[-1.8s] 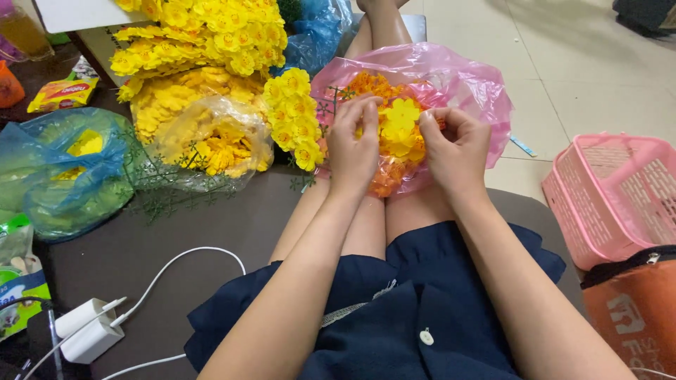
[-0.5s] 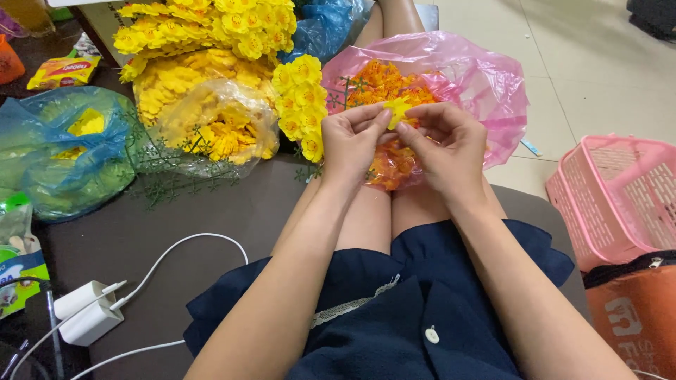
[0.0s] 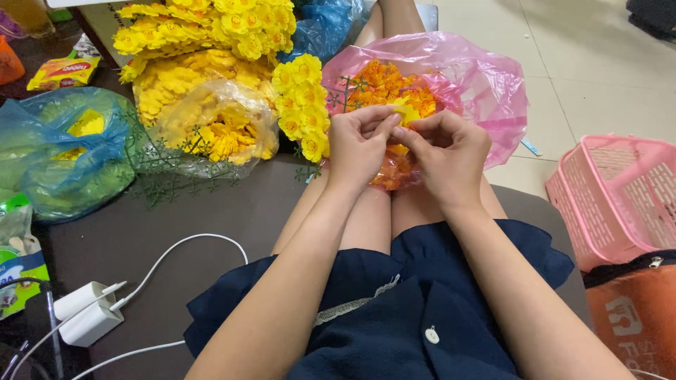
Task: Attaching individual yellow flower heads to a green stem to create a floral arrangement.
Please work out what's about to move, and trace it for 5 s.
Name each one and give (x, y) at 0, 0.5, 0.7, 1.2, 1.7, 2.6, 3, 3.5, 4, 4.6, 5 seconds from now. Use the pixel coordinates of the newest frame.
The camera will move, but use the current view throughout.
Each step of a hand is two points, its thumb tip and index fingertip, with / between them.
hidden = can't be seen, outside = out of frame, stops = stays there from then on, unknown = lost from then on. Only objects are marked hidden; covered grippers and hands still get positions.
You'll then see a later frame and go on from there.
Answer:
yellow flower head: (402, 113) (402, 114) (402, 116) (403, 117) (408, 118) (434, 112) (445, 112) (430, 109) (408, 110) (403, 115) (405, 116)
left hand: (396, 113)/(397, 107) (391, 114)/(397, 108) (401, 119)/(408, 111) (398, 120)/(409, 110) (398, 125)/(404, 116) (334, 103)/(330, 89) (380, 124)/(373, 110) (368, 104)/(371, 114) (389, 96)/(392, 111) (391, 97)/(389, 116) (390, 100)/(388, 120)
right hand: (400, 122)/(415, 117) (397, 123)/(410, 119) (400, 121)/(415, 119) (397, 122)/(414, 124) (399, 124)/(415, 129) (425, 109)/(435, 95) (446, 109)/(447, 100) (427, 109)/(428, 93) (401, 126)/(415, 93) (411, 143)/(408, 97) (412, 136)/(409, 97)

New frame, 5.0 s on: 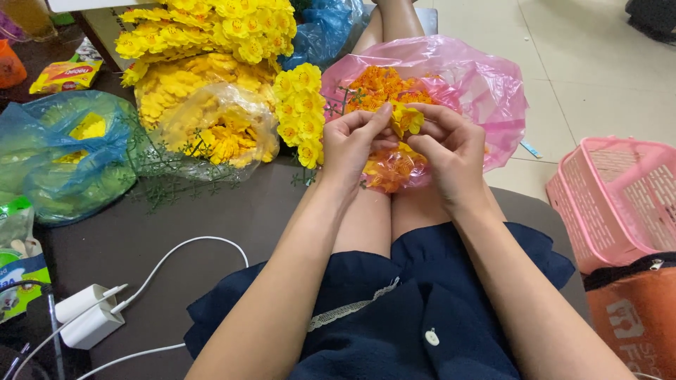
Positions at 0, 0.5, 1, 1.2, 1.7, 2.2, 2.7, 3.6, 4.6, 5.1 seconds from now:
yellow flower head: (406, 119) (419, 119) (453, 120) (457, 121) (460, 108) (390, 124) (389, 130) (397, 126) (451, 107) (463, 121)
left hand: (391, 104)/(389, 123) (403, 120)/(401, 125) (387, 126)/(393, 128) (375, 125)/(391, 117) (392, 123)/(375, 106) (390, 111)/(385, 104) (389, 109)/(386, 108) (395, 114)/(397, 109) (408, 124)/(408, 119) (425, 156)/(421, 133)
right hand: (412, 140)/(410, 100) (405, 123)/(421, 101) (443, 124)/(455, 105) (448, 122)/(462, 104) (441, 106)/(460, 89) (392, 129)/(396, 122) (392, 131)/(399, 127) (398, 129)/(406, 123) (443, 98)/(455, 87) (433, 123)/(465, 106)

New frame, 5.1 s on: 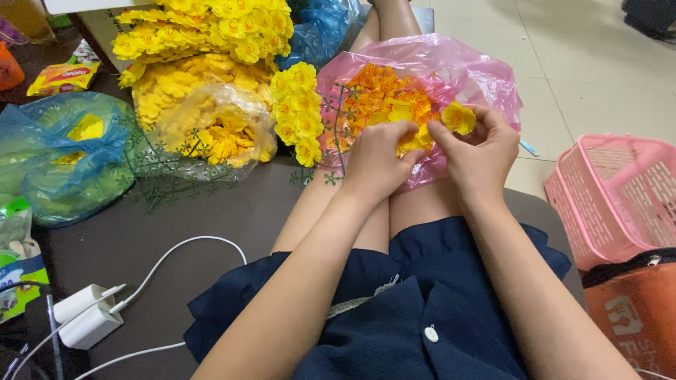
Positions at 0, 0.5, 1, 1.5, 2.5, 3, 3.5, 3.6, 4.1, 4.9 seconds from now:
yellow flower head: (458, 118) (441, 109) (446, 108) (448, 107) (416, 118) (428, 113) (433, 116) (434, 117) (445, 121) (473, 105)
yellow petal layer: (418, 139) (409, 127) (411, 126) (413, 123) (393, 113) (397, 110) (399, 112) (399, 112) hidden hidden
left hand: (421, 153)/(417, 130) (404, 119)/(404, 111) (405, 116)/(406, 115) (409, 118)/(411, 116) (391, 114)/(396, 117) (392, 105)/(396, 112) (397, 119)/(396, 118) (399, 120)/(397, 119) (411, 131)/(407, 127) (400, 125)/(400, 114)
right hand: (429, 120)/(460, 103) (417, 127)/(446, 93) (424, 121)/(445, 96) (423, 118)/(445, 98) (398, 131)/(422, 101) (403, 126)/(431, 96) (405, 122)/(434, 102) (406, 122)/(435, 101) (416, 125)/(443, 108) (454, 102)/(478, 90)

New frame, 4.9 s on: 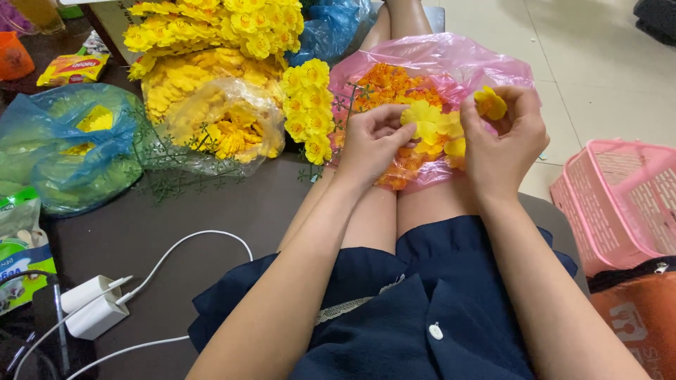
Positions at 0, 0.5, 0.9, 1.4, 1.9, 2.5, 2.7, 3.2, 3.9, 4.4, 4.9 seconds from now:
yellow flower head: (489, 103) (413, 125) (413, 130) (420, 129) (426, 131) (436, 127) (454, 117) (427, 127) (427, 119) (439, 83) (337, 110)
left hand: (413, 123)/(413, 111) (402, 117)/(403, 112) (409, 121)/(408, 107) (417, 120)/(416, 112) (418, 125)/(419, 115) (423, 129)/(422, 123) (419, 126)/(419, 119) (418, 126)/(419, 118) (413, 119)/(412, 100) (422, 122)/(418, 117) (433, 178)/(445, 173)
right hand: (469, 101)/(495, 88) (406, 128)/(407, 110) (414, 138)/(428, 122) (419, 132)/(430, 122) (422, 131)/(436, 128) (434, 131)/(446, 130) (455, 118)/(468, 122) (429, 129)/(442, 130) (404, 118)/(426, 102) (420, 79)/(439, 71) (329, 119)/(335, 104)

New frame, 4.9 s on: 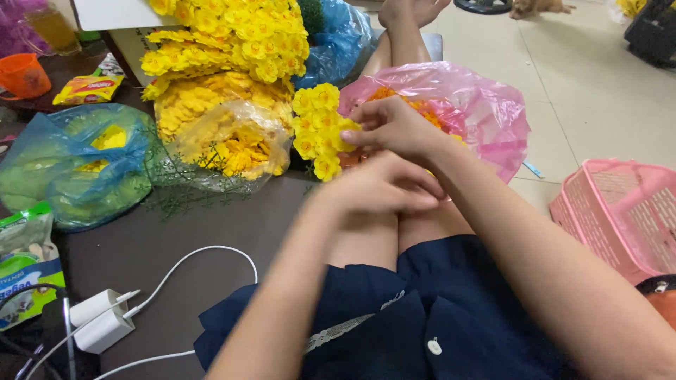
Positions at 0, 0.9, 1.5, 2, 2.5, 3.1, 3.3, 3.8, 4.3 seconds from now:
green stem with yellow flowers: (319, 129) (341, 92) (410, 101) (411, 100) (408, 97) (403, 97) (401, 97) (321, 84) (344, 94)
yellow flower head: (344, 134) (346, 131) (370, 138) (371, 141) (373, 136) (380, 134) (377, 133) hidden hidden
left hand: (434, 199)/(445, 194) (316, 123)/(317, 115) (364, 134)/(368, 125) (362, 136)/(370, 126) (366, 130)/(371, 117) (368, 130)/(375, 119) (367, 130)/(372, 118) (305, 122)/(294, 105) (317, 133)/(315, 113)
right hand: (337, 143)/(343, 129) (348, 132)/(360, 118) (367, 140)/(378, 129) (368, 142)/(379, 131) (370, 135)/(384, 128) (376, 129)/(392, 127) (375, 129)/(391, 123) (402, 107)/(424, 103) (377, 93)/(370, 119)

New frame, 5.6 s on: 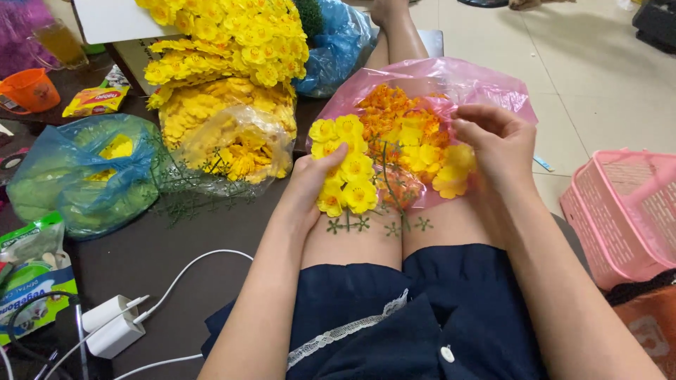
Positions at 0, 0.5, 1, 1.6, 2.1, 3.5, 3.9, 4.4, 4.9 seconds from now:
green stem with yellow flowers: (346, 166) (344, 170) (343, 169) (327, 167) stops
small yellow petal piece: hidden (421, 130) (424, 123) (415, 128) (409, 137) (389, 140) (390, 138) (394, 141) (385, 146)
left hand: (352, 142)/(353, 151) (353, 145)/(350, 154) (356, 147)/(351, 155) (411, 118)/(392, 118) (412, 132)/(399, 128) (383, 138)/(386, 135) (378, 136)/(381, 135) (389, 136)/(384, 136) (381, 148)/(376, 140)
right hand: (453, 120)/(462, 106) (425, 131)/(425, 116) (430, 127)/(433, 115) (422, 125)/(425, 128) (406, 142)/(418, 140) (429, 123)/(431, 121) (442, 132)/(440, 138) (433, 130)/(424, 122) (413, 211)/(415, 202)

